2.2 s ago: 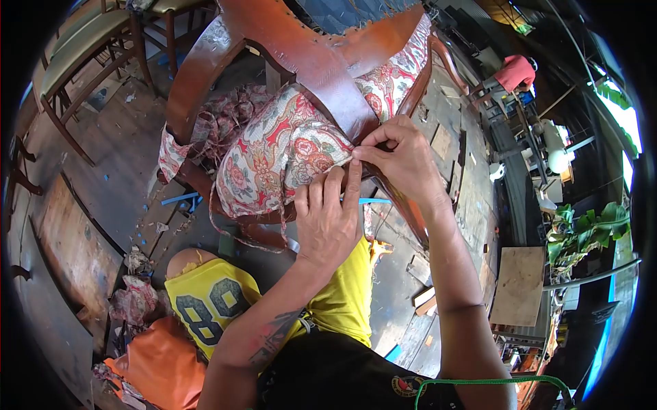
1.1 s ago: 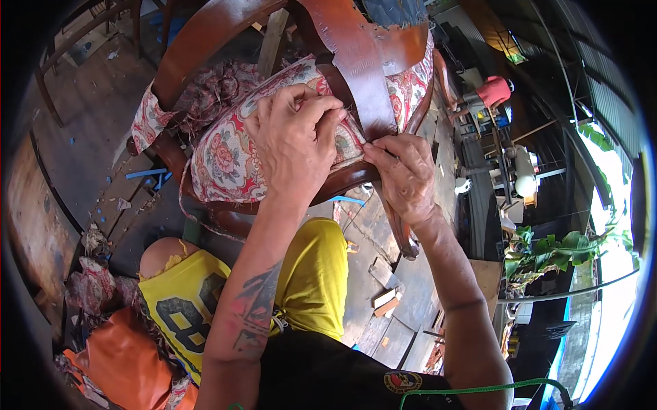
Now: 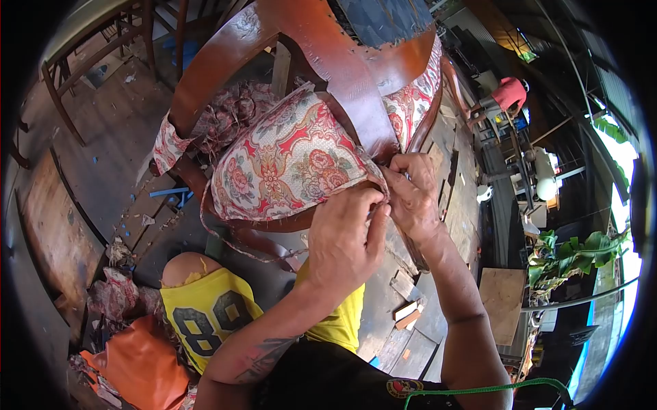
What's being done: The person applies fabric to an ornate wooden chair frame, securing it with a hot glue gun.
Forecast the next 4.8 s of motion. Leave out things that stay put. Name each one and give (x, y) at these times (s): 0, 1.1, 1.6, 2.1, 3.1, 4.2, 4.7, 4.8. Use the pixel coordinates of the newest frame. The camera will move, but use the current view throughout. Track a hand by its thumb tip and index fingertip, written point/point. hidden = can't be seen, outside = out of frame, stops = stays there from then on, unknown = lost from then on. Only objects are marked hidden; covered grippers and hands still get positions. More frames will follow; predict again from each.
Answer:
floral fabric trim strip: (378, 179) (356, 173) (364, 176) (360, 176) (354, 181) (352, 196) hidden hidden
left hand: (383, 207)/(378, 195) (358, 193)/(340, 160) (359, 198)/(357, 164) (359, 198)/(353, 166) (348, 193)/(340, 166) (282, 295)/(275, 287) (312, 294)/(309, 289) (304, 302)/(301, 297)
right hand: (380, 183)/(377, 166) (378, 182)/(373, 167) (378, 184)/(374, 166) (377, 181)/(373, 163) (381, 182)/(368, 166) (377, 178)/(370, 170) (377, 186)/(371, 182) (382, 187)/(374, 179)

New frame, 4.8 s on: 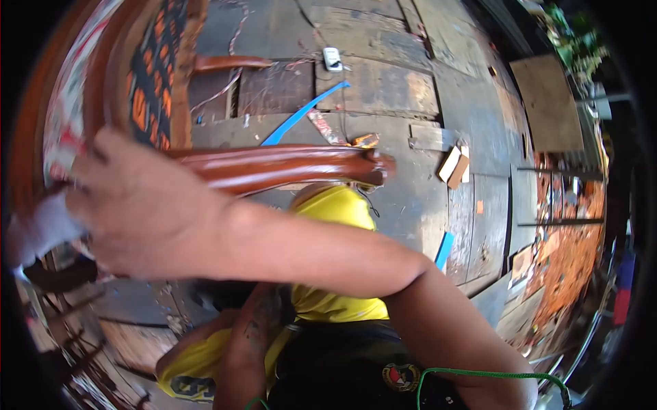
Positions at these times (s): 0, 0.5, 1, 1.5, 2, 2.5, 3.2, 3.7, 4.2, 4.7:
yellow hot glue gun: (363, 141) (363, 141) (360, 162) (380, 148) (468, 127) (235, 121) hidden (122, 336) (95, 340) (104, 317)
left hand: (312, 251)/(309, 245) (252, 320)/(246, 311) (188, 376)/(179, 368) (126, 358)/(131, 328) outside/(199, 353) (267, 308)/(232, 272) (253, 284)/(248, 262) (169, 379)/(146, 347) (115, 348)/(118, 326) (132, 332)/(131, 316)
right hand: (115, 244)/(112, 236) (343, 161)/(346, 147) (353, 173)/(363, 167) (383, 158)/(382, 164) (416, 279)/(429, 237) (214, 296)/(222, 248) (145, 375)/(102, 331) (194, 376)/(175, 353) (159, 344)/(140, 322) (123, 339)/(110, 312)

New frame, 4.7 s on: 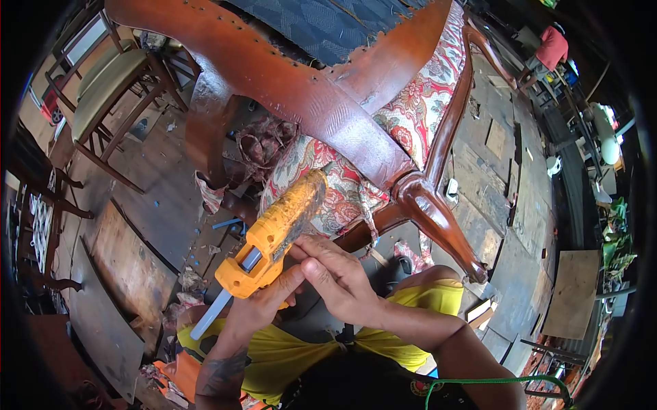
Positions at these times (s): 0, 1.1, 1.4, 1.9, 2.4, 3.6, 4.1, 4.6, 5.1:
yellow hot glue gun: (273, 234) (288, 225) (289, 225) (289, 224) (289, 222) (292, 226) (293, 227) stops
left hand: (301, 269)/(300, 256) (308, 253)/(306, 245) (309, 252)/(307, 242) (310, 249)/(309, 241) (309, 250)/(308, 243) (312, 251)/(309, 247) (313, 253)/(310, 248) (315, 256)/(310, 247) (316, 259)/(311, 251)
right hand: (301, 268)/(290, 237) (319, 242)/(293, 250) (320, 240)/(295, 254) (319, 241)/(291, 246) (319, 239)/(292, 249) (323, 241)/(299, 255) (323, 243)/(298, 251) (325, 244)/(299, 252) (325, 244)/(302, 258)

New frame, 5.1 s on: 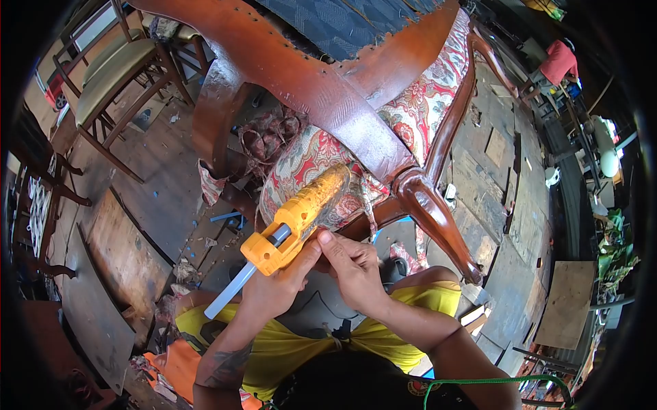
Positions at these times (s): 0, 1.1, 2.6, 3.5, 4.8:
yellow hot glue gun: (297, 219) (298, 225) (298, 228) (324, 227) outside
left hand: (315, 249)/(311, 242) (318, 257)/(312, 246) (316, 253)/(312, 237) (306, 242)/(297, 226) (263, 274)/(226, 271)
right hand: (326, 234)/(301, 248) (328, 238)/(304, 247) (324, 245)/(301, 249) (319, 253)/(296, 252) (346, 346)/(334, 304)

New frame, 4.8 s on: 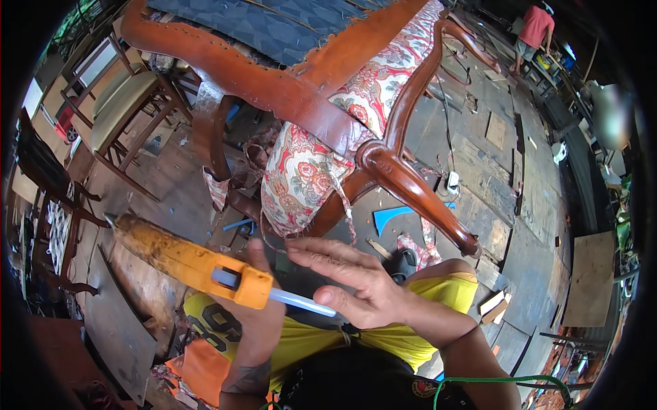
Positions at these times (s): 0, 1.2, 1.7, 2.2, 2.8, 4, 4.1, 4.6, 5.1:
yellow hot glue gun: (200, 266) (393, 209) (394, 242) (385, 231) stops
floral fabric trim strip: (343, 200) (343, 200) (343, 200) (199, 252) (305, 194) (325, 160) (324, 160) (313, 160) (321, 158)
left hand: (252, 247)/(219, 244) (386, 327)/(379, 307) (212, 386)/(224, 393) (159, 320)/(168, 301) (208, 361)/(211, 356) (285, 177)/(278, 165) (287, 179)/(282, 170) (283, 160)/(288, 182) (288, 152)/(292, 162)
right hand: (311, 296)/(294, 251) (384, 210)/(392, 211) (393, 248)/(390, 253) (175, 263)/(179, 251) (300, 278)/(303, 281) (347, 162)/(344, 152) (344, 162)/(341, 153) (311, 166)/(304, 154) (315, 164)/(307, 153)

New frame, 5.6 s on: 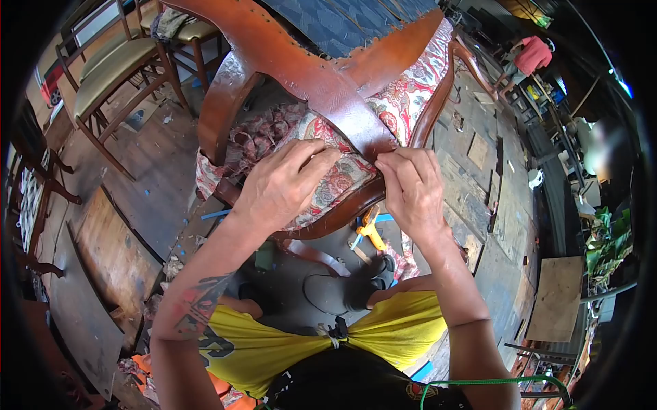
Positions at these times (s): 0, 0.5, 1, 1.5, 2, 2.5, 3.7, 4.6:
floral fabric trim strip: (356, 159) (351, 153) (356, 149) (368, 148) (371, 149) (373, 157) (376, 154) (371, 150)
left hand: (318, 169)/(332, 152) (313, 153)/(326, 138) (324, 134)/(317, 125) (325, 134)/(320, 124) (312, 137)/(321, 125) (309, 140)/(324, 135) stops
right hand: (385, 168)/(381, 158) (381, 189)/(363, 163) (377, 183)/(362, 162) (378, 180)/(360, 162) (378, 179)/(359, 161) (377, 181)/(359, 159) (375, 177)/(359, 159) (372, 177)/(351, 151)

